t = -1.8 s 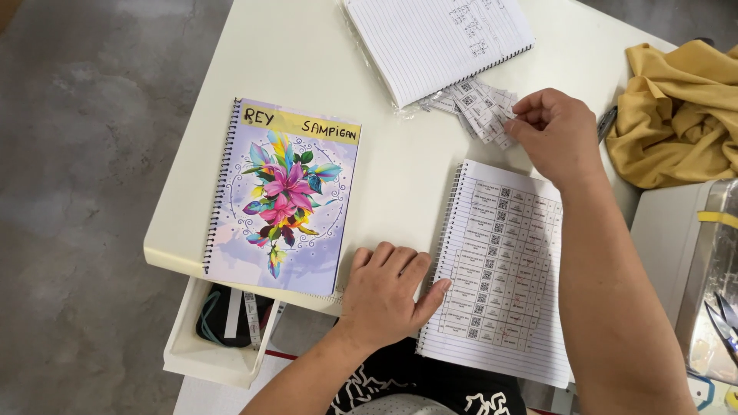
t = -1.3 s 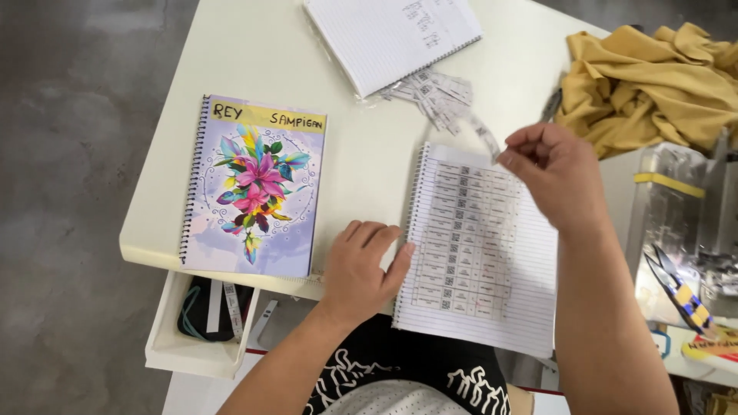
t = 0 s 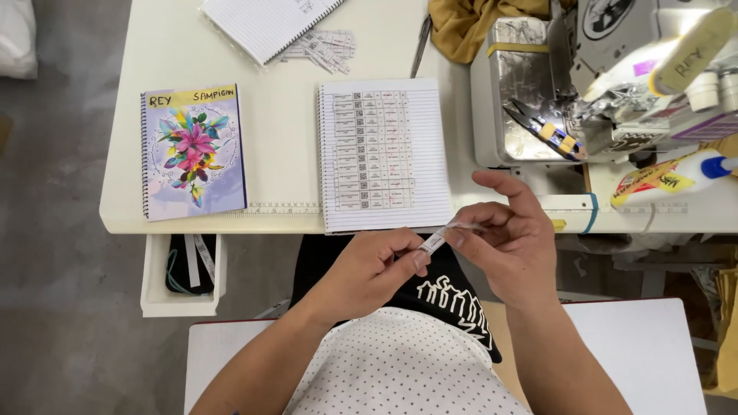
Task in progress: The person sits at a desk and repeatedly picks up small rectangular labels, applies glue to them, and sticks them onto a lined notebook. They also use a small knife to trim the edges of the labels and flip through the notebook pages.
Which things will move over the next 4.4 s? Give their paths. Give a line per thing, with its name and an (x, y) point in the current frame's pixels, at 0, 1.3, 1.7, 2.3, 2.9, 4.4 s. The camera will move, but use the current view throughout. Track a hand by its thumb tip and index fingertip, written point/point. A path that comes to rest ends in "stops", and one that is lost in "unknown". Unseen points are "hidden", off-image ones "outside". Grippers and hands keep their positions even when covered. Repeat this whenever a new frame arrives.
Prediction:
white QR-code label strip: (437, 239) (338, 314) (365, 223) (366, 209) stops
left hand: (417, 253)/(420, 270) (316, 322)/(306, 343) (334, 228)/(336, 236) (338, 217)/(333, 224) (337, 213)/(329, 219) (338, 215)/(326, 209)
right hand: (448, 238)/(477, 180) (372, 319)/(370, 316) (410, 234)/(410, 230) (407, 215)/(415, 217) (408, 212)/(417, 217) (408, 213)/(428, 206)

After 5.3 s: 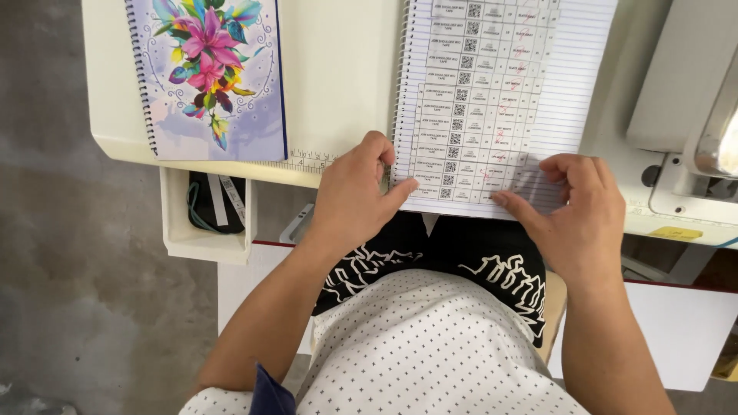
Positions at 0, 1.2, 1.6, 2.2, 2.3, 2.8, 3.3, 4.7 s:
left hand: (412, 183)/(387, 170) (572, 206)/(539, 96) (629, 239)/(622, 122) outside (646, 226)/(662, 47) (419, 165)/(369, 103) (422, 184)/(380, 122) (426, 227)/(442, 202)
right hand: (498, 196)/(547, 168) (689, 237)/(701, 192) outside/(730, 230) outside/(695, 271) (715, 403)/(564, 163) (398, 277)/(423, 205) (423, 266)/(456, 198) (456, 256)/(494, 202)

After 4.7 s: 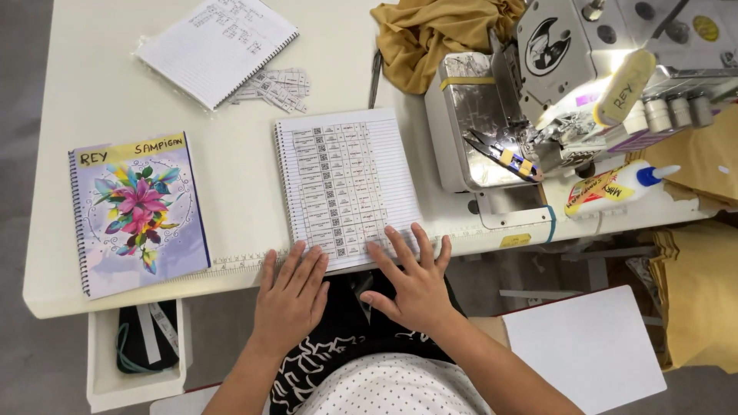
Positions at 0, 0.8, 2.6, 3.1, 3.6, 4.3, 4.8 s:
right hand: (359, 297)/(369, 247) (376, 286)/(386, 241) (376, 300)/(382, 242) (433, 297)/(456, 241) (459, 292)/(471, 246) (456, 259)/(448, 249) (478, 245)/(453, 236)

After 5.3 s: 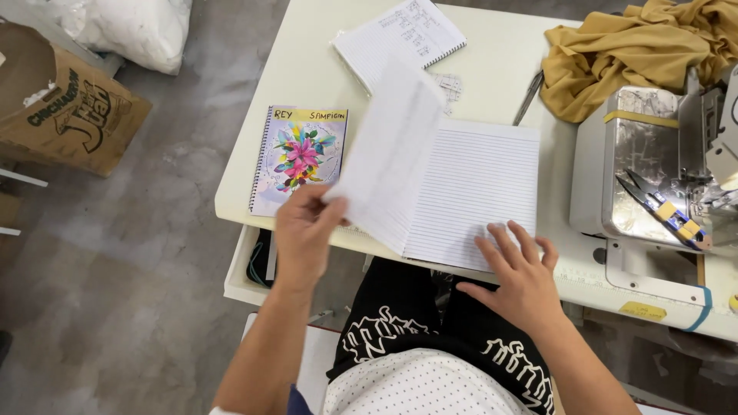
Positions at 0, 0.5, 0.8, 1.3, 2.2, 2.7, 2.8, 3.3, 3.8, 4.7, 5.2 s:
open lined spiral notebook with pasted labels: (467, 194) (428, 204) (430, 214) (485, 207) (457, 220) (450, 226) (446, 227) (433, 233) (437, 242) (470, 242) (451, 239)
left hand: (345, 200)/(343, 195) (304, 249)/(301, 252) (313, 266)/(309, 271) (327, 209)/(325, 207) (417, 231)/(404, 217) (386, 219)/(394, 205) (387, 219)/(395, 206) (405, 229)/(394, 224) (384, 231)/(391, 228) (412, 242)/(428, 234) (384, 235)/(380, 229)
right hand: (461, 279)/(478, 238) (487, 284)/(490, 257) (474, 290)/(481, 259) (570, 259)/(572, 239) (504, 273)/(545, 246) (550, 256)/(549, 257) (505, 276)/(507, 265) (470, 277)/(482, 248) (529, 262)/(525, 248) (549, 277)/(503, 272) (548, 279)/(506, 272)

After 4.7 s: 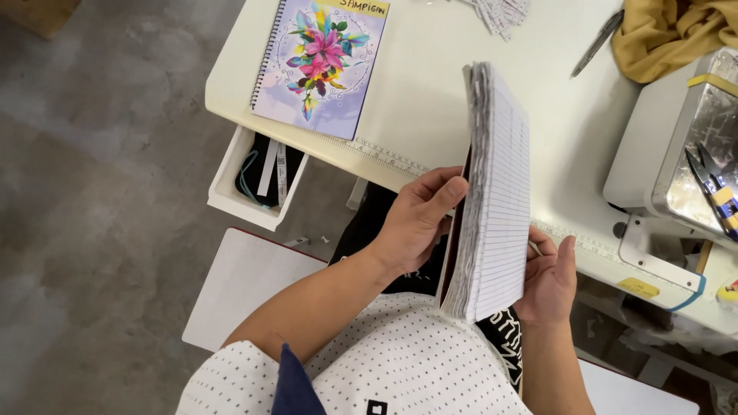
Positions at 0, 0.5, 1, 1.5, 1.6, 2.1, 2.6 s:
open lined spiral notebook with pasted labels: (490, 194) (472, 187) (501, 176) (453, 115) (456, 130) (466, 147) (473, 152)
purple floral-cover spiral notebook: (319, 60) (319, 60) (319, 60) (319, 60) (319, 60) (319, 60) (308, 43)
left hand: (466, 179)/(479, 174) (421, 166)/(414, 159) (521, 174)/(504, 143) (297, 96)/(297, 15) (302, 102)/(299, 51) (348, 117)/(342, 99) (342, 61)/(327, 19)
right hand: (574, 243)/(524, 230) (577, 244)/(529, 231) (607, 248)/(540, 221) (559, 201)/(574, 176) (579, 194)/(604, 176) (569, 207)/(588, 197) (504, 191)/(532, 171)

